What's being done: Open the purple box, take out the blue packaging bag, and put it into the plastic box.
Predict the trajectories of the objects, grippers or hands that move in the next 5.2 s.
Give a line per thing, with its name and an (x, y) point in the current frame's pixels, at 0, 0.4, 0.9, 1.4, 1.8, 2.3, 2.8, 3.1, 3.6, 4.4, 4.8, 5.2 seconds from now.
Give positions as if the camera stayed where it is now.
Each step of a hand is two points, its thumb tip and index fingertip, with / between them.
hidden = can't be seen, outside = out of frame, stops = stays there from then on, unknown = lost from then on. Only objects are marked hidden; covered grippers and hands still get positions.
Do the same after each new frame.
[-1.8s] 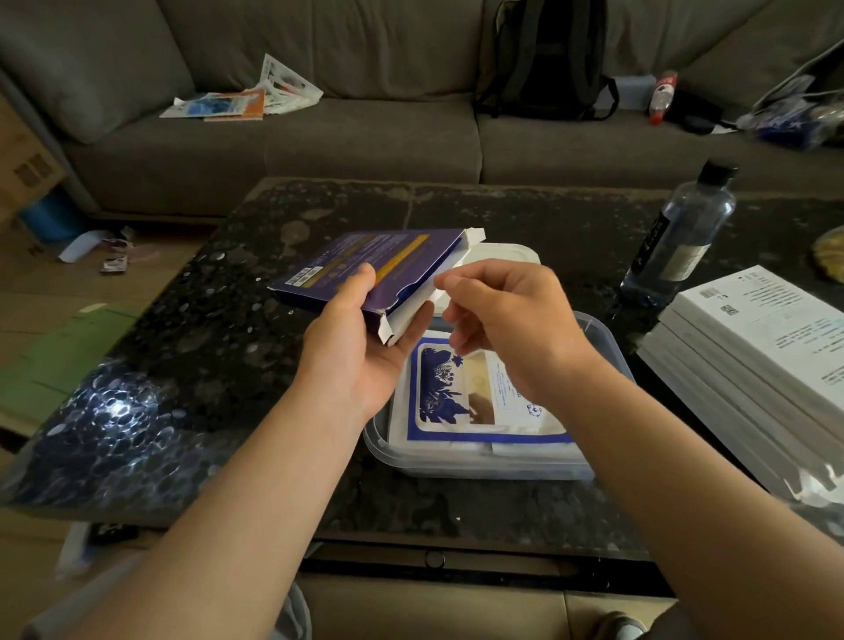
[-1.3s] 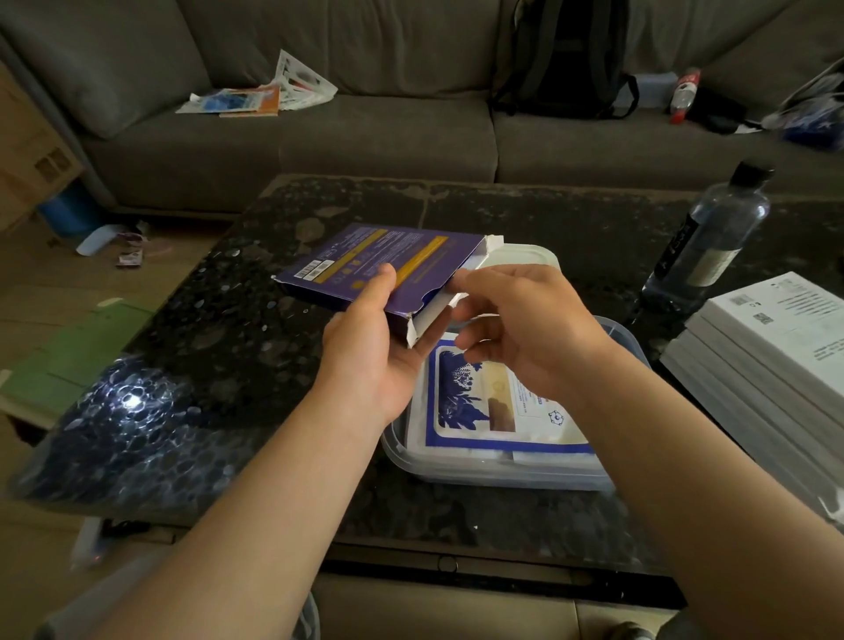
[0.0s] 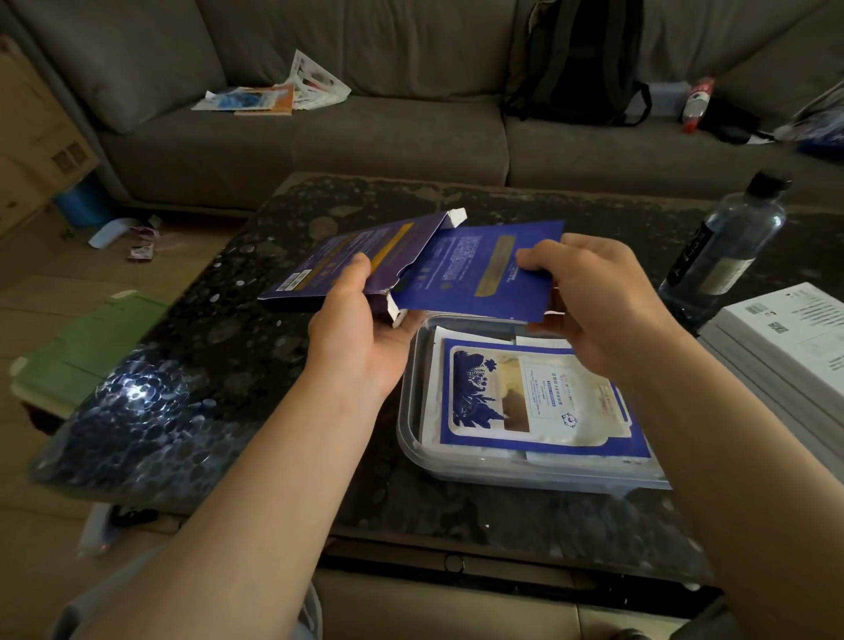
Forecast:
purple cardboard box: (359, 261) (343, 261) (354, 259) (375, 260) (383, 263) (387, 263) (385, 261) (388, 261) (393, 265) (425, 269) (435, 265) (400, 266)
blue packaging bag: (477, 271) (524, 288) (550, 367) (530, 390) (533, 397) (535, 397) (532, 396) (541, 400) stops
blue packaging bag: hidden hidden hidden hidden hidden hidden hidden hidden hidden hidden (498, 318) (502, 297)
left hand: (379, 253)/(378, 258) (364, 253)/(354, 262) (375, 251)/(359, 262) (391, 257)/(373, 265) (400, 260)/(381, 266) (401, 259)/(386, 266) (398, 258)/(384, 265) (400, 258)/(387, 264) (405, 260)/(390, 264) (441, 273)/(433, 271) (457, 276)/(443, 269) (421, 271)/(412, 269)
right hand: (517, 246)/(517, 259) (571, 296)/(560, 264) (606, 365)/(591, 371) (466, 408)/(465, 341) (480, 433)/(465, 350) (482, 440)/(464, 352) (471, 439)/(458, 352) (474, 398)/(457, 343) (470, 403)/(451, 350) (505, 289)/(490, 298) (496, 296)/(499, 304) (504, 282)/(536, 302)

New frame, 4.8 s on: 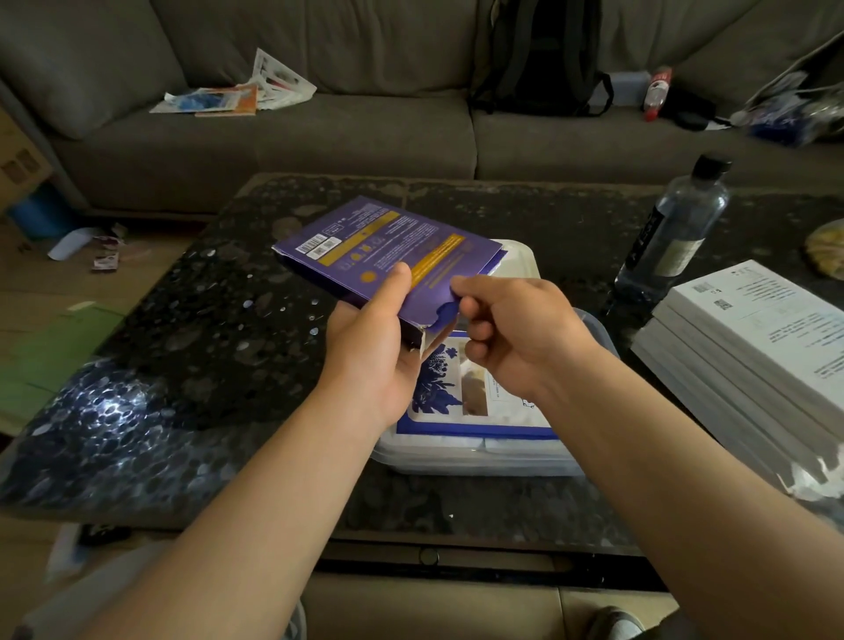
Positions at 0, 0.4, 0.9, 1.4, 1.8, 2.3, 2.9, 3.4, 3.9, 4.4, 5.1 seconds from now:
purple cardboard box: (388, 259) (353, 261) (322, 263) (314, 264) (324, 263) (337, 264) (346, 264) (350, 265) (372, 268) (379, 266) (372, 262)
blue packaging bag: (451, 309) (451, 287) (466, 300) (513, 323) (505, 363) (501, 373) (490, 384) stops
left hand: (409, 268)/(398, 263) (374, 266)/(367, 264) (350, 260)/(330, 269) (341, 257)/(319, 270) (349, 258)/(324, 271) (362, 261)/(337, 274) (366, 260)/(350, 271) (374, 266)/(348, 275) (386, 263)/(378, 268) (396, 268)/(384, 271) (397, 267)/(381, 266)
right hand: (449, 287)/(451, 295) (455, 273)/(487, 290) (516, 297)/(525, 280) (556, 319)/(545, 315) (589, 380)/(513, 361) (467, 377)/(461, 321) (439, 416)/(434, 343) (440, 412)/(427, 343) (467, 306)/(457, 305) (451, 285)/(439, 304) (453, 265)/(469, 293)

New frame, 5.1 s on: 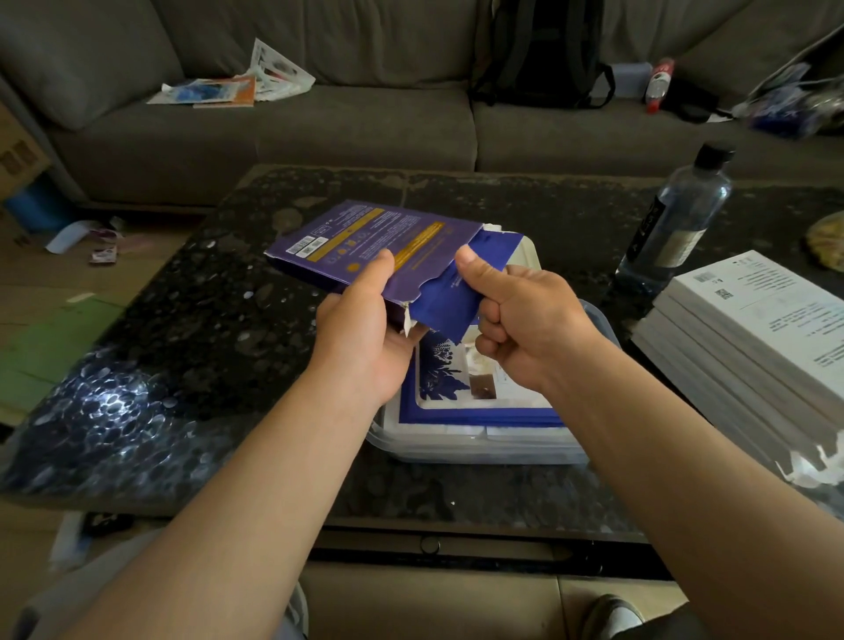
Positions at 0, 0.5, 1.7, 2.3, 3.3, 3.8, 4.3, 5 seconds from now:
purple cardboard box: (373, 251) (355, 253) (307, 247) (323, 245) (336, 244) (351, 250) (370, 242) (399, 236)
blue packaging bag: (464, 282) (467, 280) (504, 280) (499, 364) (494, 367) (494, 370) (490, 377) (490, 377)
left hand: (399, 256)/(382, 255) (379, 251)/(368, 252) (331, 238)/(319, 250) (346, 240)/(324, 253) (357, 244)/(338, 255) (374, 249)/(356, 255) (383, 242)/(375, 244) (413, 247)/(411, 243)
right hand: (455, 253)/(471, 282) (459, 268)/(461, 256) (568, 277)/(554, 254) (523, 322)/(509, 321) (439, 418)/(422, 324) (439, 420)/(423, 327) (465, 273)/(457, 266) (452, 277)/(467, 289)

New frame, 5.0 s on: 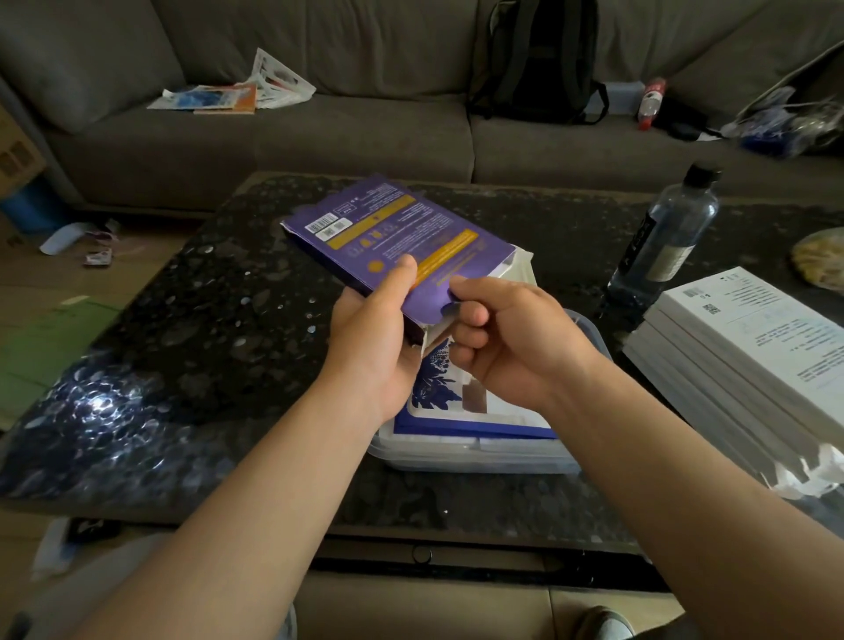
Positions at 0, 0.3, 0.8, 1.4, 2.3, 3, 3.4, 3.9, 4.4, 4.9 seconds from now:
purple cardboard box: (397, 247) (381, 243) (348, 235) (392, 235) (297, 240) (324, 229) (338, 235) (342, 237) (358, 247) (499, 254)
blue packaging bag: hidden (470, 293) (463, 304) (490, 352) (490, 339) (490, 374) (489, 379) stops
left hand: (410, 258)/(409, 254) (401, 258)/(392, 249) (374, 248)/(363, 242) (406, 261)/(398, 245) (335, 248)/(309, 256) (355, 238)/(323, 239) (364, 244)/(337, 244) (372, 246)/(345, 242) (388, 255)/(365, 250) (495, 245)/(510, 252)
right hand: (448, 288)/(463, 300) (447, 275)/(445, 293) (489, 260)/(484, 261) (490, 319)/(477, 307) (534, 345)/(518, 334) (430, 402)/(431, 316) (428, 406)/(424, 332) (427, 405)/(423, 331) (429, 406)/(424, 332) (684, 210)/(650, 215)

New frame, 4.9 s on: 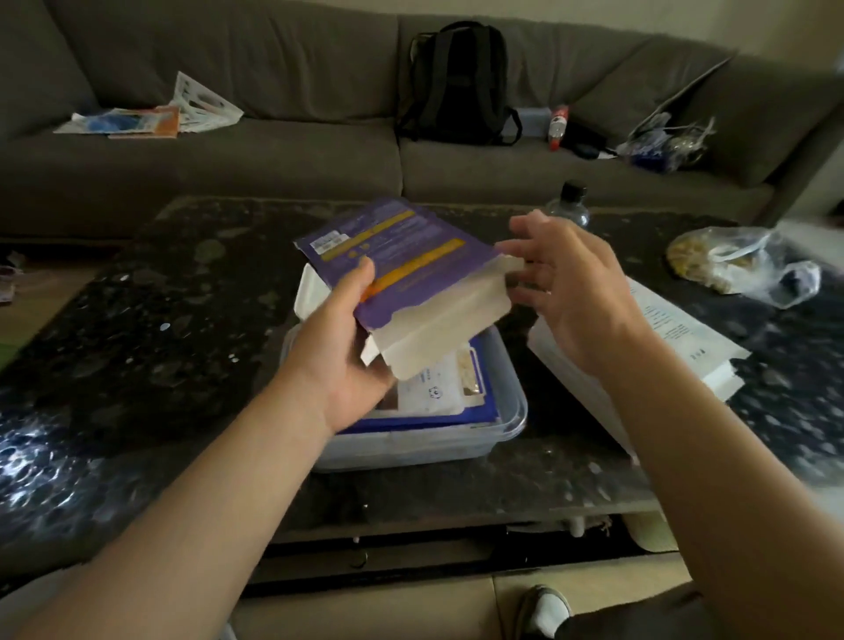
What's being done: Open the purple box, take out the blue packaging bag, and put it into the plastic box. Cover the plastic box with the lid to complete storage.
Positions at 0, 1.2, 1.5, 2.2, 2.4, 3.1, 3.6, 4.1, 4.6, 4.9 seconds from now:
purple cardboard box: (402, 267) (618, 293) (610, 311) (608, 313) (615, 319) (656, 324) stops
white plastic lid: (311, 290) (311, 290) (311, 290) (311, 290) (311, 290) (311, 290) (382, 304) (381, 306) (394, 317) (399, 281)
left hand: (379, 259)/(399, 264) (680, 315)/(664, 346) (663, 327)/(630, 347) (650, 329)/(612, 326) (627, 306)/(589, 308) (353, 244)/(342, 256) (319, 266)/(319, 285) (323, 276)/(322, 296) (302, 312)/(303, 314) (309, 307)/(305, 292)
right hand: (526, 222)/(506, 227) (763, 318)/(728, 302) (742, 325)/(713, 305) (737, 326)/(710, 306) (742, 289)/(722, 260) (467, 281)/(462, 258) (442, 270)/(444, 272) (437, 285)/(442, 288) (464, 297)/(465, 297) (458, 288)/(465, 271)

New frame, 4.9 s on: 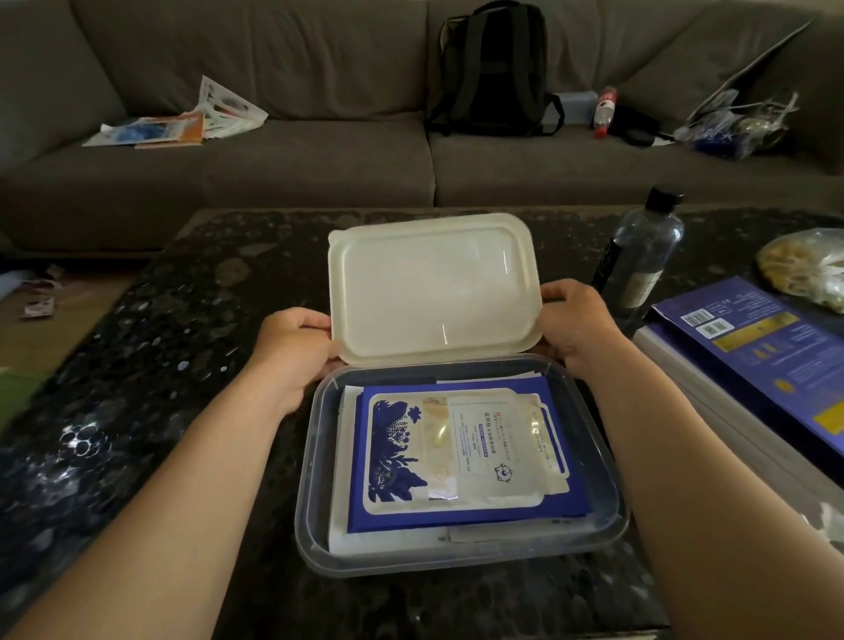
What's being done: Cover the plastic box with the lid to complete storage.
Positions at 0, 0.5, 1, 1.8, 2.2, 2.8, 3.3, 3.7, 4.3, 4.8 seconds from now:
white plastic lid: (434, 289) (447, 302) (463, 399) (459, 433) (456, 438) (452, 445) (461, 438) (462, 447) (456, 441) (455, 437)
left hand: (342, 343)/(338, 325) (309, 307)/(335, 315) (321, 388)/(329, 366) (317, 420)/(327, 375) (382, 423)/(359, 355) (473, 459)/(430, 369) (474, 459)/(429, 370) (450, 461)/(422, 380) (427, 438)/(359, 368) (417, 417)/(364, 346)
right hand: (517, 318)/(525, 297) (562, 294)/(541, 291) (570, 364)/(546, 327) (573, 387)/(542, 345) (546, 378)/(532, 338) (461, 421)/(473, 354) (528, 407)/(550, 354) (531, 413)/(547, 372) (517, 419)/(550, 370) (508, 390)/(537, 345)

